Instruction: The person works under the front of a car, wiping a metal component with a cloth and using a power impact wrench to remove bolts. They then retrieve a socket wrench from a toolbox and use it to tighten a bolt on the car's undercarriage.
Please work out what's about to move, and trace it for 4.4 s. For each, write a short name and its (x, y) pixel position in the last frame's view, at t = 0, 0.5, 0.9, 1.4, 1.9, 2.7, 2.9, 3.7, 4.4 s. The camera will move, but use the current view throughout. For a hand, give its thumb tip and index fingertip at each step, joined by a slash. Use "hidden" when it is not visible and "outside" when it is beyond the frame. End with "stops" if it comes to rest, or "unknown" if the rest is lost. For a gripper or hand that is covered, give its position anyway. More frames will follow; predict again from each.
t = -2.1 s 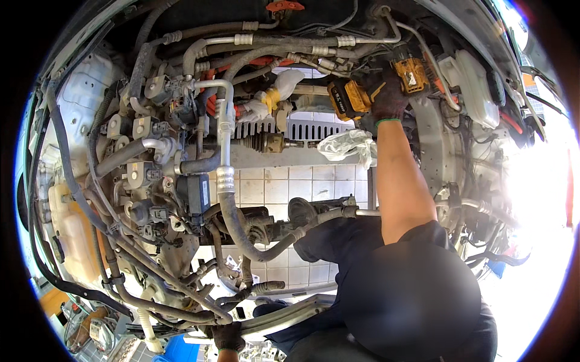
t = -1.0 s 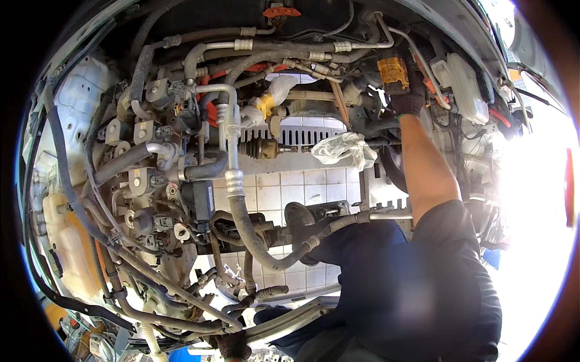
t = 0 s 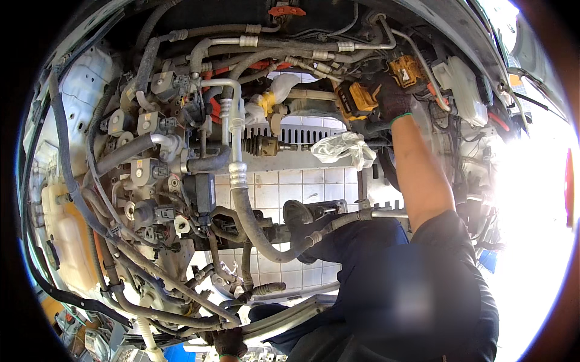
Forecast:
yellow cordless impact wrench: (385, 84) (365, 77) (369, 81) (361, 99) (348, 153) (314, 158) (304, 163) (318, 166) (306, 170)
left hand: (238, 338)/(237, 330) (240, 341)/(238, 332) (240, 344)/(239, 335) (243, 343)/(243, 332) (242, 335)/(238, 326) (305, 25)/(307, 16) (261, 28)/(258, 19) (272, 17)/(269, 5) (255, 66)/(259, 33)
right hand: (377, 90)/(379, 75) (351, 67)/(349, 60) (358, 83)/(365, 77) (350, 95)/(357, 89) (338, 140)/(349, 135) (303, 141)/(295, 160) (290, 150)/(284, 168) (303, 150)/(293, 155) (288, 159)/(280, 163)

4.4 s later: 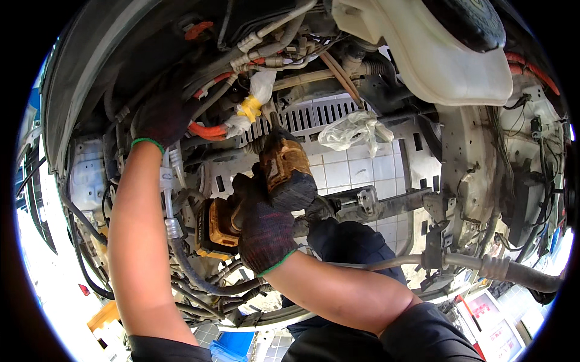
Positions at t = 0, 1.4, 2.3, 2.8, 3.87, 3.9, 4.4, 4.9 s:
yellow cordless impact wrench: (268, 188) (268, 191) (286, 181) (273, 189) (267, 205) (266, 205) (268, 199) (266, 198)
left hand: (196, 98)/(187, 64) (201, 83)/(194, 73) (225, 115)/(215, 93) (196, 192)/(187, 163) (111, 254)/(100, 247) (111, 255)/(100, 247) (112, 257)/(103, 250) (114, 255)/(105, 250)
right hand: (242, 184)/(241, 187) (247, 185)/(250, 186) (256, 183)/(248, 185) (245, 183)/(248, 182) (257, 181)/(265, 187) (257, 181)/(265, 187) (262, 182)/(264, 189) (248, 196)/(260, 186)

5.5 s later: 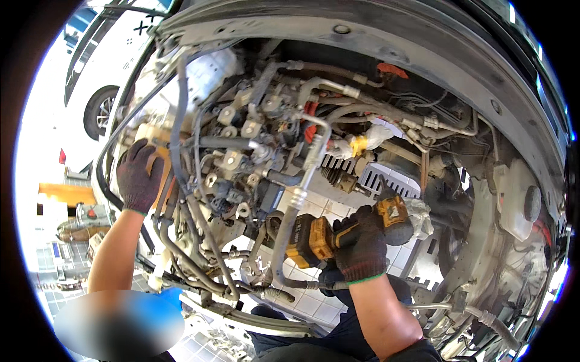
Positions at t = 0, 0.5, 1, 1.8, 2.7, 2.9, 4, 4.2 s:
yellow cordless impact wrench: (355, 230) (360, 226) (362, 228) (360, 221) (387, 204) (385, 207) (375, 280) (373, 284)
left hand: (158, 159)/(152, 148) (158, 158)/(153, 148) (158, 158)/(153, 147) (207, 177)/(196, 143) (212, 186)/(203, 170) (223, 191)/(213, 174) (203, 96)/(205, 88) (204, 240)/(205, 232)
right hand: (359, 211)/(362, 216) (361, 210)/(366, 217) (364, 209)/(367, 215) (363, 205)/(365, 208) (381, 192)/(381, 191) (376, 197)/(375, 199) (364, 273)/(369, 270) (360, 272)/(371, 268)

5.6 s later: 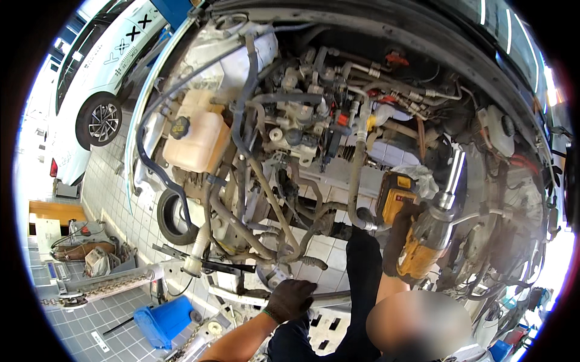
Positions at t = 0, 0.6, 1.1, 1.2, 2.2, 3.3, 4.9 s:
yellow cordless impact wrench: (419, 226) (293, 47) (265, 107) (270, 112) (233, 53) (259, 46) (256, 37)
left hand: (313, 299)/(314, 285) (289, 306)/(277, 295) (291, 304)/(279, 295) (291, 303)/(278, 295) (291, 305)/(278, 297) (291, 303)/(277, 296) (230, 78)/(224, 79)
right hand: (410, 214)/(419, 203) (246, 72)/(254, 34) (247, 146)/(260, 115) (258, 146)/(269, 132) (217, 66)/(223, 66) (239, 58)/(245, 58) (216, 46)/(217, 44)

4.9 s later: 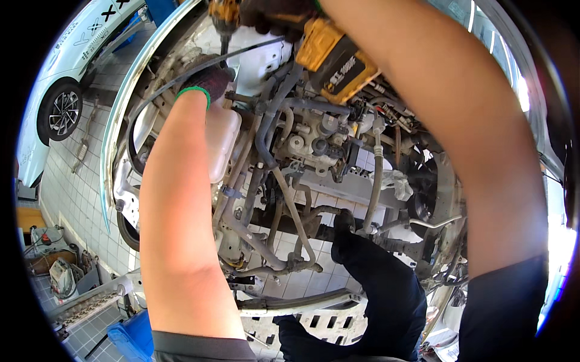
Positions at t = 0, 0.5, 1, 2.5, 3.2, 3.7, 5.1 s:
yellow cordless impact wrench: (295, 34) (271, 42) (271, 34) (326, 66) (384, 288) outside hidden
small silver bolts: hidden hidden hidden hidden (172, 288) (197, 357) hidden
left hand: (232, 73)/(222, 73) (198, 63)/(194, 62) (199, 70)/(198, 70) (216, 58)/(207, 56) (168, 289)/(172, 277) outside/(189, 347) (258, 295)/(258, 291)
right hand: (242, 32)/(245, 30) (223, 47)/(235, 50) (202, 41)/(210, 43) (243, 19)/(253, 19) (396, 289)/(382, 276) outside/(304, 353) unknown

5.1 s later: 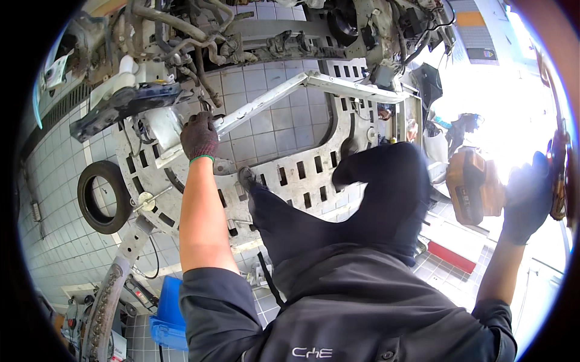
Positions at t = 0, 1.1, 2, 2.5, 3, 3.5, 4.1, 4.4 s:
yellow cordless impact wrench: (517, 186) (443, 212) (431, 164) (427, 160) (434, 117) (424, 102) stops
left hand: (209, 119)/(208, 118) (314, 145)/(304, 145) (420, 113)/(417, 119) (412, 114)/(404, 114) (402, 107)/(401, 99) (392, 107)/(392, 99) (396, 113)/(392, 102) (399, 112)/(394, 104)
right hand: (547, 179)/(540, 157) (439, 210)/(440, 208) (429, 159)/(426, 160) (424, 155)/(423, 154) (435, 118)/(431, 117) (421, 100)/(424, 105) (419, 116)/(419, 121) (425, 170)/(419, 175)

